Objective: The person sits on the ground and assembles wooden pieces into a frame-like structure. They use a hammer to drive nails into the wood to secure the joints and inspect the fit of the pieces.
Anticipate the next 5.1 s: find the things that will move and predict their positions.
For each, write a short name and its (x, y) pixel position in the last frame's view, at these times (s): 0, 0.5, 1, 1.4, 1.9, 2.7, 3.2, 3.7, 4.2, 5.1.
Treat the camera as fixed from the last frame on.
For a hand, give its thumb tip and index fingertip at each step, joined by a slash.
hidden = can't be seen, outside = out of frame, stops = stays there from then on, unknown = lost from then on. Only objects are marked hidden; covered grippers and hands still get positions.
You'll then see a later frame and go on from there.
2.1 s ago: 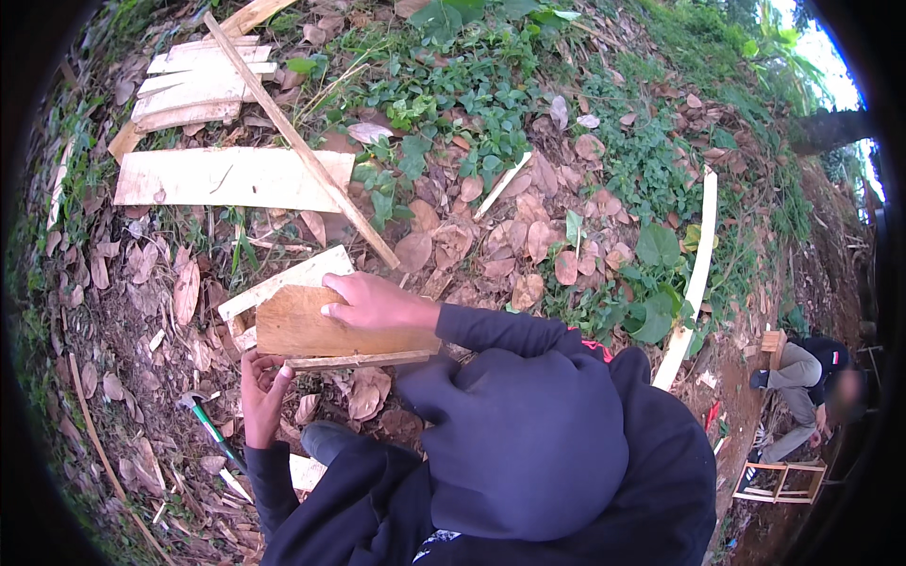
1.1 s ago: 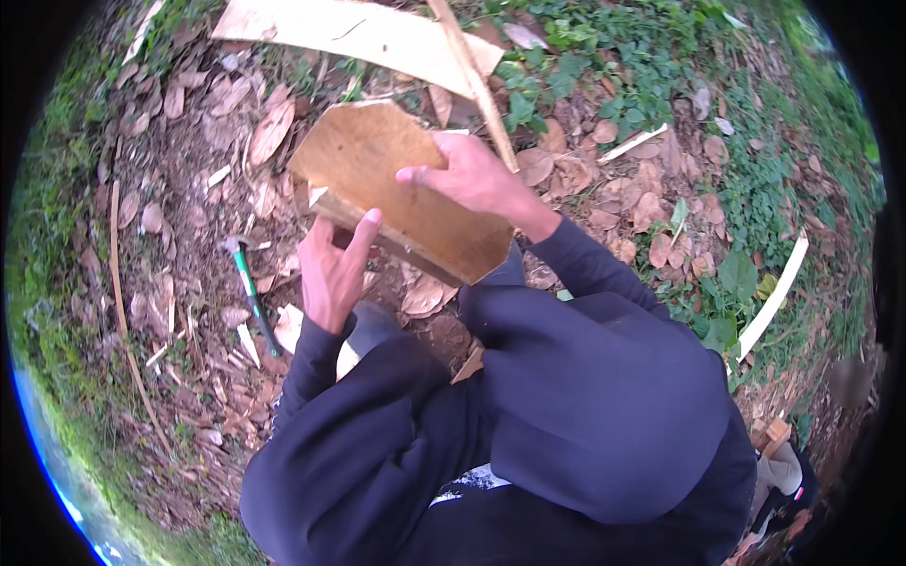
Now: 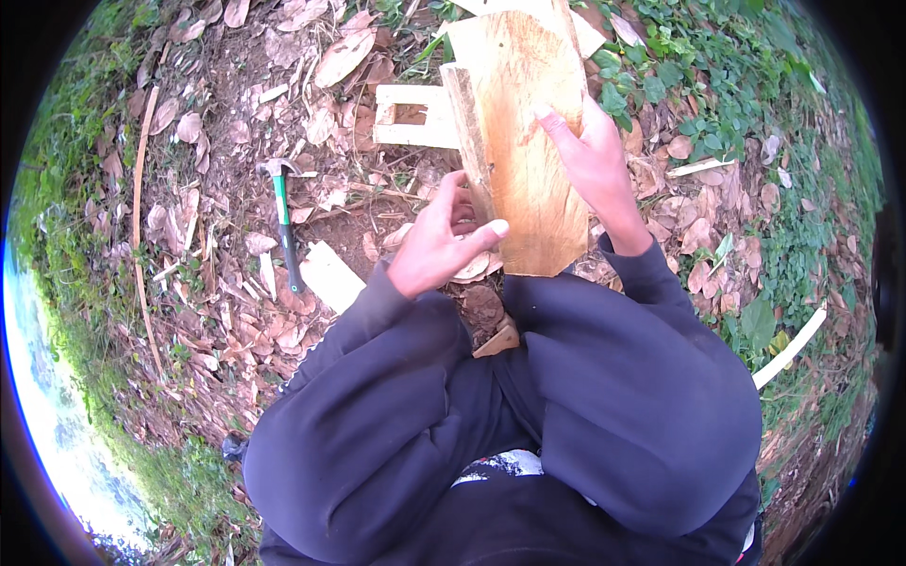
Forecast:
flat wooden board with cut corners: (527, 144) (524, 147) (518, 159) (539, 195) (536, 234) (529, 169) (522, 193) (519, 196) (525, 184) (465, 207)
short wooden stick: (471, 144) (470, 144) (476, 144) (523, 166) (531, 218) (467, 185) (455, 202) (444, 219) (434, 216) (397, 238)
left hand: (499, 218)/(473, 175) (477, 221)/(435, 170) (479, 210)/(460, 180) (476, 198)/(469, 191) (478, 203)/(467, 188) (493, 157)/(451, 81) (449, 167)/(428, 156) (445, 186)/(428, 186) (468, 173)/(456, 208) (388, 147)/(370, 190)
right hand: (537, 109)/(540, 95) (529, 126)/(546, 106) (543, 112)/(545, 92) (542, 95)/(527, 94) (503, 109)/(481, 124) (532, 76)/(545, 56) (533, 115)/(541, 111) (526, 129)/(531, 106) (488, 86)/(456, 123) (495, 74)/(415, 115)

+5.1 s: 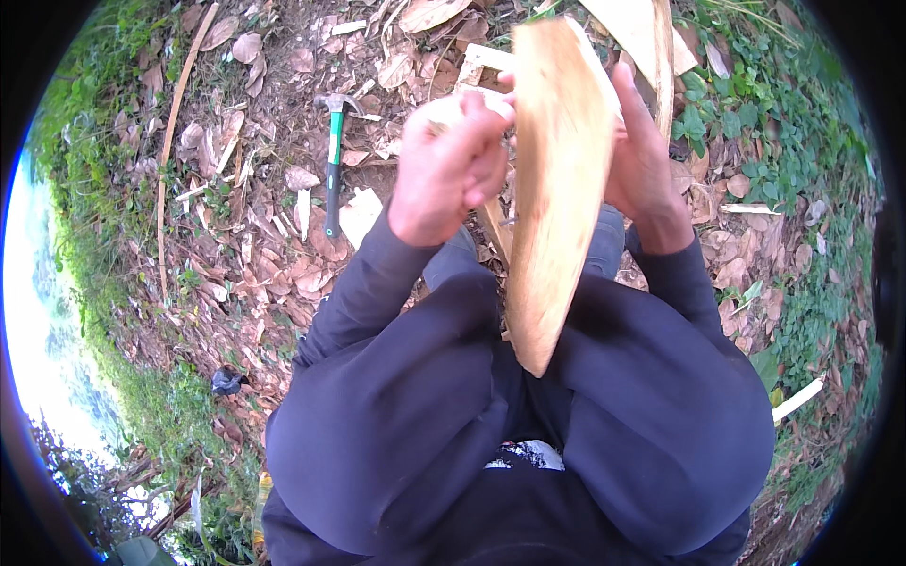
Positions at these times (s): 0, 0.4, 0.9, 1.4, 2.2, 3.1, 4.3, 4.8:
flat wooden board with cut corners: (558, 191) (498, 120) (546, 104) (539, 124) (613, 171) (586, 161) (567, 132) (589, 200)
short wooden stick: (484, 205) (461, 139) (504, 113) (503, 100) (578, 143) (550, 150) (532, 154) (568, 204)
left hand: (499, 107)/(470, 147) (440, 66)/(434, 72) (531, 163)/(516, 150) (516, 172)/(511, 147) (548, 190)/(557, 189) (521, 195)/(507, 197) (523, 173)/(512, 154) (561, 210)/(542, 232)
right hand: (626, 70)/(524, 82) (569, 182)/(566, 141) (584, 167)/(580, 148) (641, 152)/(546, 147) (629, 184)/(584, 211) (670, 141)/(625, 139) (578, 164)/(588, 145) (603, 210)/(616, 191)

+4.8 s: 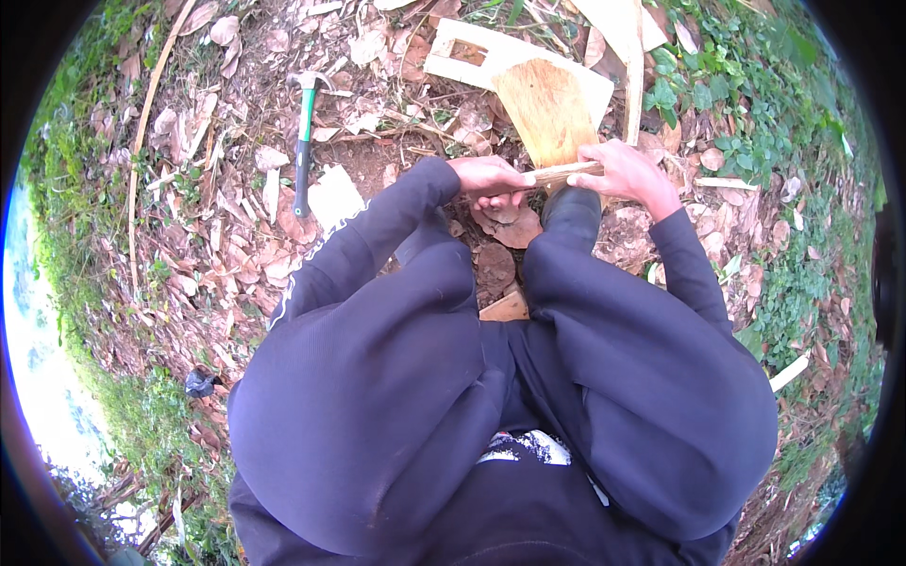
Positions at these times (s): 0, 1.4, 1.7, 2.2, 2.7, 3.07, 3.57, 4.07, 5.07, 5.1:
short wooden stick: (538, 177) (532, 194) (542, 195) (526, 177) (527, 179) (521, 188) (530, 173) (537, 166) (437, 72) (423, 80)
left hand: (532, 181)/(513, 205) (534, 213)/(502, 191) (519, 205)/(503, 186) (520, 192)/(499, 199) (527, 198)/(489, 199) (516, 203)/(493, 190) (520, 187)/(501, 171) (524, 163)/(510, 155) (430, 96)/(427, 114) (417, 101)/(413, 114)
right hand: (574, 180)/(586, 162) (573, 205)/(590, 210) (578, 207)/(590, 219) (559, 180)/(584, 184) (555, 198)/(581, 206) (559, 208)/(570, 202) (561, 192)/(573, 174) (578, 182)/(576, 161) (598, 146)/(616, 124) (590, 155)/(607, 133)

